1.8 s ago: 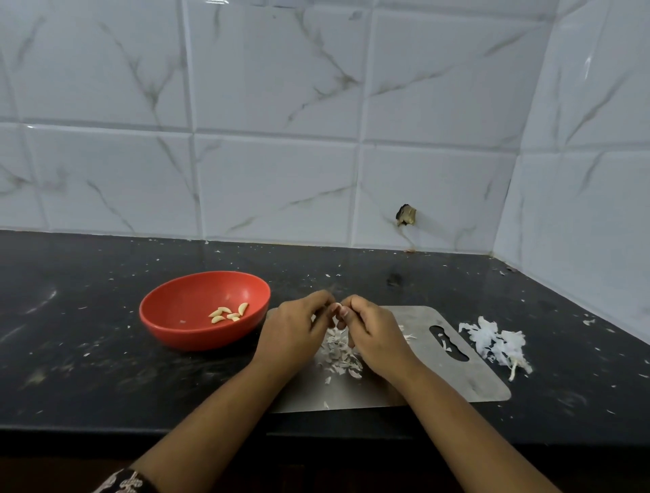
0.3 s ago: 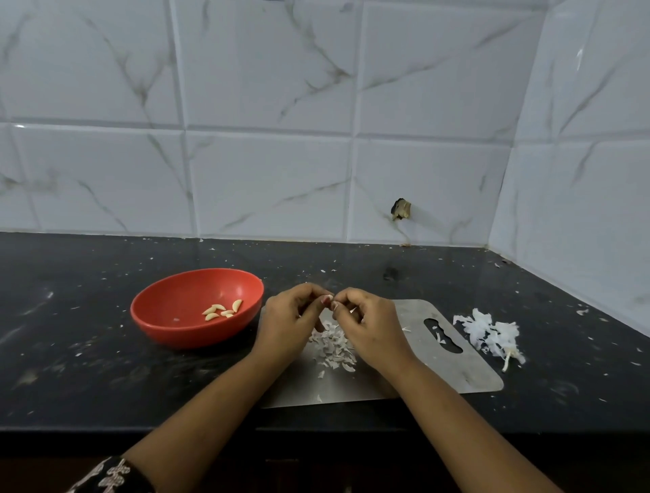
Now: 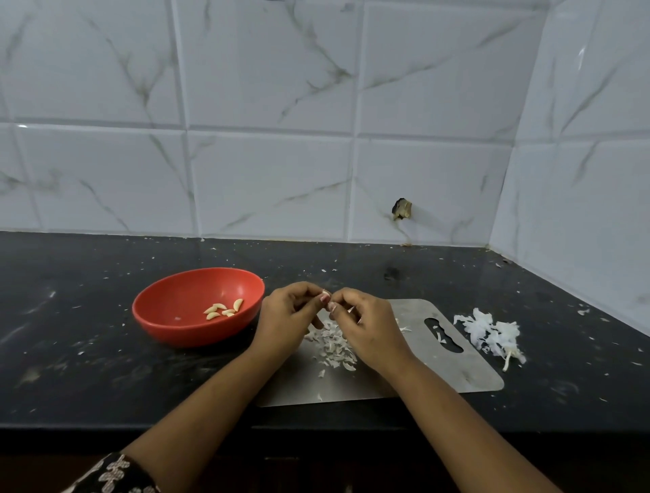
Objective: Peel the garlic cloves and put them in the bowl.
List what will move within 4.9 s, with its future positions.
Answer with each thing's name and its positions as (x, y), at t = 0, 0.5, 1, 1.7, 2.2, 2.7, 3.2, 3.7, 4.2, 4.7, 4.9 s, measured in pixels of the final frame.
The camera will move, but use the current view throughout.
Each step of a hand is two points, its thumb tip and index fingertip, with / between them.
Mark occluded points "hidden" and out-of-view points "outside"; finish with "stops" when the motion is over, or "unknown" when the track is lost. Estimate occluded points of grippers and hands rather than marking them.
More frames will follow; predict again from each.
small garlic clove: (327, 296) (326, 301) (331, 304) (338, 303) (335, 306) (336, 304) (335, 301) (336, 304) (327, 298) (270, 270) (221, 284)
left hand: (325, 296)/(330, 297) (326, 303)/(322, 304) (329, 302)/(327, 307) (325, 310)/(336, 299) (333, 306)/(343, 295) (335, 310)/(333, 305) (329, 304)/(333, 303) (332, 305)/(331, 308) (324, 301)/(323, 304) (272, 271)/(267, 273) (218, 290)/(219, 286)
right hand: (329, 303)/(324, 309) (341, 308)/(331, 307) (336, 306)/(327, 293) (335, 310)/(333, 293) (337, 307)/(344, 295) (342, 301)/(355, 293) (335, 301)/(337, 300) (340, 301)/(338, 301) (346, 301)/(340, 309) (347, 299)/(350, 314) (343, 302)/(346, 316)

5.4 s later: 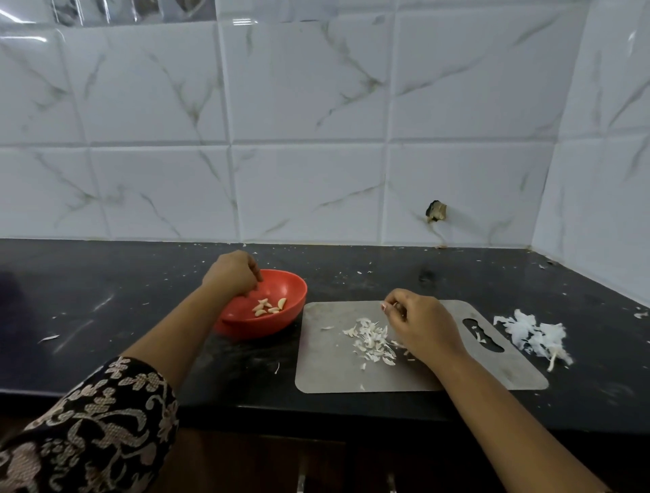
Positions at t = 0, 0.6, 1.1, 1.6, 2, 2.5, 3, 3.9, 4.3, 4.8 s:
left hand: (248, 284)/(261, 283) (402, 345)/(398, 316) (368, 307)/(379, 302) (375, 304)/(376, 302) (378, 307)/(377, 309) (375, 311)/(375, 313) (375, 307)/(373, 307) (371, 309)/(373, 311) (374, 310)/(377, 313) (374, 311)/(380, 303)
right hand: (385, 300)/(386, 308) (418, 320)/(408, 318) (403, 320)/(393, 318) (383, 302)/(381, 296) (378, 308)/(381, 307) (376, 313)/(379, 314) (375, 307)/(377, 312) (375, 311)/(374, 316) (388, 298)/(382, 303) (383, 303)/(371, 306)

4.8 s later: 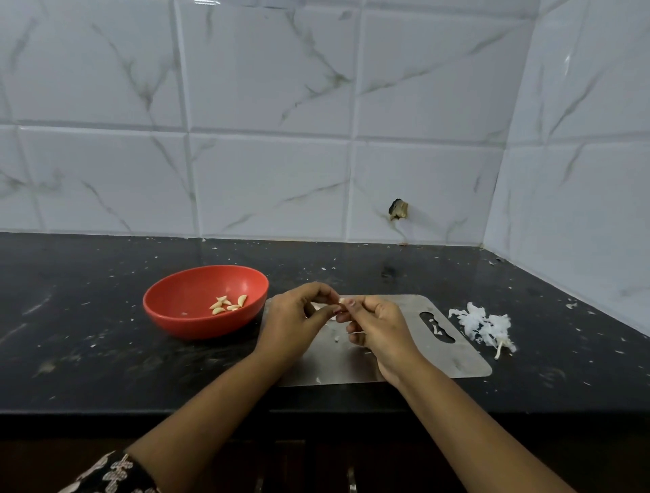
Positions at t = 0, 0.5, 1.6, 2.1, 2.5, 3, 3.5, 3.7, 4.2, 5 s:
left hand: (336, 306)/(342, 298) (335, 303)/(338, 301) (337, 310)/(337, 309) (333, 303)/(340, 296) (336, 304)/(338, 302) (331, 305)/(334, 306) (334, 304)/(343, 296) (332, 302)/(337, 305) (331, 297)/(331, 321) (330, 300)/(331, 326)
right hand: (346, 298)/(334, 301) (338, 303)/(333, 305) (350, 297)/(340, 301) (340, 300)/(327, 311) (341, 304)/(332, 322) (341, 301)/(334, 320) (340, 302)/(330, 313) (336, 303)/(330, 321) (332, 305)/(331, 317) (330, 316)/(328, 327)

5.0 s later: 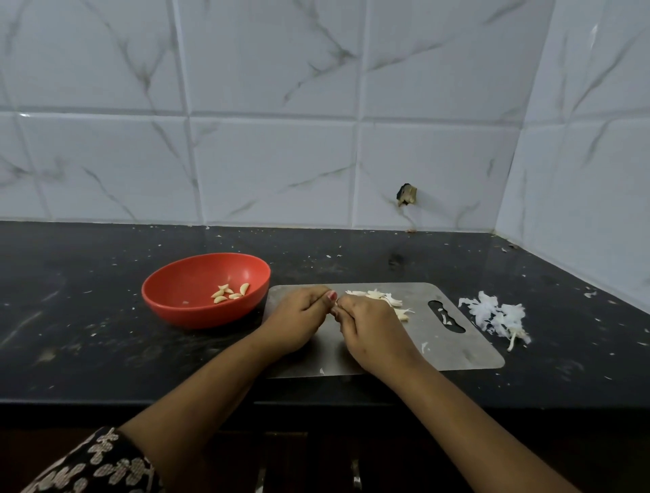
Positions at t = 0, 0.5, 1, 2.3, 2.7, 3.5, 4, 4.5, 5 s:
small garlic clove: (335, 300) (338, 293) (339, 295) (325, 279) (329, 286) (333, 291) (325, 285) (332, 292) (334, 295)
left hand: (333, 288)/(334, 316) (339, 283)/(337, 303) (334, 283)/(329, 309) (323, 283)/(328, 283) (329, 294)/(331, 292) (331, 284)/(337, 294) (328, 291)/(329, 286) (327, 293)/(333, 290) (328, 296)/(334, 298)
right hand: (333, 305)/(332, 316) (338, 294)/(334, 313) (342, 299)/(341, 304) (339, 302)/(335, 301) (336, 290)/(331, 268) (341, 290)/(337, 290) (347, 287)/(329, 286) (335, 292)/(324, 285) (335, 296)/(331, 306)

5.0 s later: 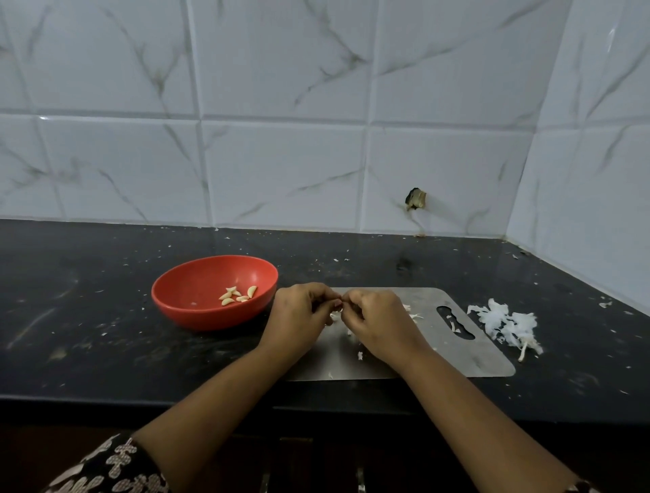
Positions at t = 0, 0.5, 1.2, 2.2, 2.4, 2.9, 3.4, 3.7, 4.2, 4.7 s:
small garlic clove: (341, 300) (338, 294) (344, 300) (342, 295) (341, 294) (328, 288) (316, 270) (309, 259) hidden hidden
left hand: (335, 301)/(341, 302) (333, 296)/(340, 290) (339, 301)/(347, 293) (337, 294)/(337, 298) (334, 293)/(334, 297) (326, 289)/(319, 290) (333, 301)/(334, 298) (305, 258)/(312, 255) (233, 289)/(238, 284) (316, 254)/(320, 255)
right hand: (342, 301)/(338, 310) (338, 300)/(338, 290) (338, 306)/(348, 304) (339, 297)/(348, 299) (341, 297)/(347, 297) (356, 293)/(342, 288) (390, 279)/(380, 276) (371, 292)/(364, 283) (370, 292)/(354, 295) (378, 285)/(359, 272)

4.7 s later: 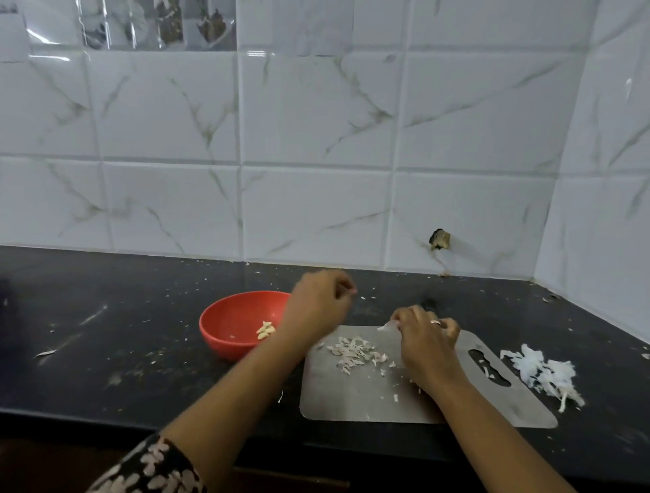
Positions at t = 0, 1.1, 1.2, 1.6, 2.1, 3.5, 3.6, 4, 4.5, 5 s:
curved garlic clove: (390, 325) (382, 322) (381, 323) (380, 329) (381, 332) (382, 329) (382, 331) (381, 334) (396, 327) (385, 332)
left hand: (350, 293)/(353, 295) (379, 323)/(376, 324) (378, 324)/(377, 321) (377, 328)/(378, 328) (376, 327)/(379, 332) (377, 329)/(380, 327) (378, 330)/(380, 328) (377, 330)/(378, 336) (373, 327)/(377, 332) (380, 330)/(384, 327)
right hand: (409, 325)/(389, 312) (380, 328)/(376, 319) (378, 329)/(376, 322) (380, 333)/(378, 332) (381, 334)/(378, 335) (382, 331)/(376, 334) (382, 334)/(376, 336) (380, 337)/(375, 340) (394, 325)/(388, 324) (385, 330)/(378, 328)

